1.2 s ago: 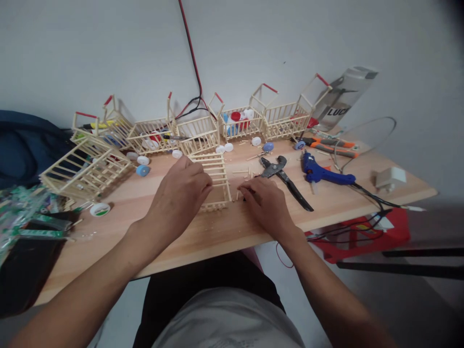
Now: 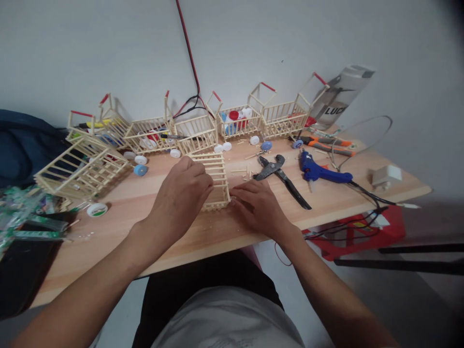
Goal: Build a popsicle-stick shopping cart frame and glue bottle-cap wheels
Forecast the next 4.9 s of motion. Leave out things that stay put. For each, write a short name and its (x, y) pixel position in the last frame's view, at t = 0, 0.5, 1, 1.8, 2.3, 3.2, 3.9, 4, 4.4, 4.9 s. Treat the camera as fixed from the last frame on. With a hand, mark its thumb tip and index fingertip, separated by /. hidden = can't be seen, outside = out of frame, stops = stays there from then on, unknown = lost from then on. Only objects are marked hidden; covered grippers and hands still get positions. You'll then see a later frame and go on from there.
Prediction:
thin wooden stick: (216, 187) (216, 188) (216, 187) (207, 189) (211, 188) (212, 187) (208, 188) stops
left hand: (212, 184)/(208, 193) (212, 183)/(208, 193) (211, 184)/(209, 194) (194, 182)/(194, 188) (205, 188)/(202, 198) (204, 188)/(203, 197) (187, 175)/(191, 180) (176, 171)/(183, 175) (189, 186)/(196, 188) (210, 188)/(209, 196)

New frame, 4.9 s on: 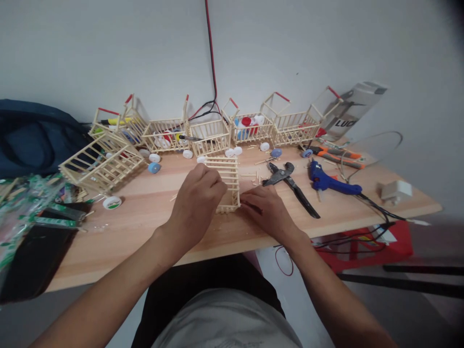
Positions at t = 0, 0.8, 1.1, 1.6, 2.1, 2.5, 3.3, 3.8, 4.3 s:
blue hot glue gun: (329, 182) (329, 182) (329, 182) (329, 182) (329, 182) (325, 178) (386, 156) (323, 180) hidden
thin wooden stick: (174, 198) (174, 198) hidden hidden hidden hidden (165, 159) (215, 169) (208, 176)
left hand: (225, 189)/(223, 197) (226, 189)/(223, 199) (190, 165)/(195, 162) (174, 191)/(179, 196) (173, 192)/(176, 196) (172, 192)/(172, 197) (172, 165)/(173, 164) (219, 173)/(220, 175) (215, 176)/(217, 177)
right hand: (240, 203)/(235, 202) (240, 203)/(234, 201) (241, 202)/(236, 201) (241, 204)/(236, 203) (243, 204)/(237, 202) (319, 180)/(320, 169) (357, 173)/(353, 178) (301, 198)/(286, 196) unknown

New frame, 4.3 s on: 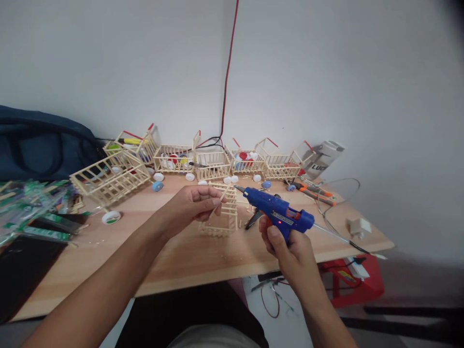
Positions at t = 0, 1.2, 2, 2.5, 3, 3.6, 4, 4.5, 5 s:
blue hot glue gun: hidden hidden (278, 212) (277, 212) (269, 217) (259, 224) stops
thin wooden stick: (219, 201) (220, 201) (221, 202) (220, 203) (217, 191) (209, 189) stops
left hand: (225, 201)/(224, 202) (225, 204)/(225, 206) (225, 203)/(225, 205) (224, 203)/(224, 205) (220, 196)/(217, 198) (214, 191)/(211, 198) stops

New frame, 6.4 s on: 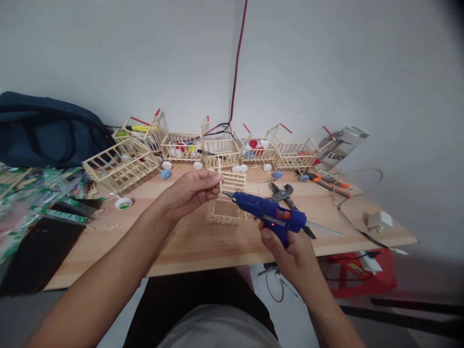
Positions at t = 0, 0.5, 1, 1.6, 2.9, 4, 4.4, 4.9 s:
blue hot glue gun: (270, 212) (273, 213) (270, 215) (271, 218) (289, 211) (319, 205) (320, 207) (326, 208)
thin wooden stick: (220, 177) (220, 177) (219, 177) (217, 175) (221, 179) (226, 183) (232, 192) (238, 202)
left hand: (224, 178)/(219, 187) (224, 177)/(220, 185) (225, 178)/(220, 186) (223, 176)/(216, 182) (225, 180)/(221, 183) (229, 188)/(223, 186) (232, 194)/(228, 196) (232, 201)/(230, 209)
right hand: (262, 227)/(261, 239) (263, 228)/(258, 231) (260, 230)/(253, 230) (261, 233)/(254, 231) (279, 225)/(273, 214) (324, 210)/(320, 202) (327, 212)/(326, 198) (278, 203)/(268, 201)

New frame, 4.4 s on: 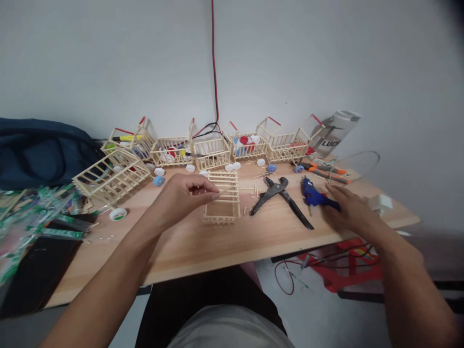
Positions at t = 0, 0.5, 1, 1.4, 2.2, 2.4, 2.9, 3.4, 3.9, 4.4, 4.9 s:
thin wooden stick: (220, 192) (228, 202) (229, 206) (229, 206) (229, 208) (229, 206) (229, 197) (229, 205) stops
left hand: (220, 195)/(217, 197) (222, 202)/(221, 210) (225, 203)/(221, 214) (224, 204)/(221, 215) (225, 207)/(222, 214) (225, 207)/(226, 210) (209, 201)/(216, 199) (223, 206)/(227, 210) (226, 207)/(229, 212) (226, 207)/(227, 213) (226, 209)/(225, 215)
right hand: (324, 201)/(321, 187) (270, 198)/(260, 197) (258, 204)/(251, 203) (257, 205)/(251, 205) (256, 206)/(251, 207) (257, 206)/(252, 207) (252, 210)/(249, 209) stops

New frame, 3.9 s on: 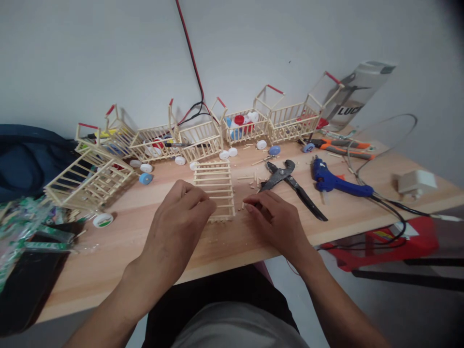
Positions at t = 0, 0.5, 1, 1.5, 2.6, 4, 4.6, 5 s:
thin wooden stick: (218, 206) (219, 206) (219, 207) (219, 207) (201, 210) stops
left hand: (213, 208)/(218, 212) (214, 208)/(216, 215) (214, 210)/(215, 217) (213, 208)/(215, 216) (169, 176)/(174, 180) (184, 209)/(191, 212) stops
right hand: (249, 205)/(245, 205) (249, 205)/(245, 205) (249, 206)/(245, 205) (249, 206)/(245, 206) (212, 210)/(213, 209) (208, 209)/(213, 212) stops

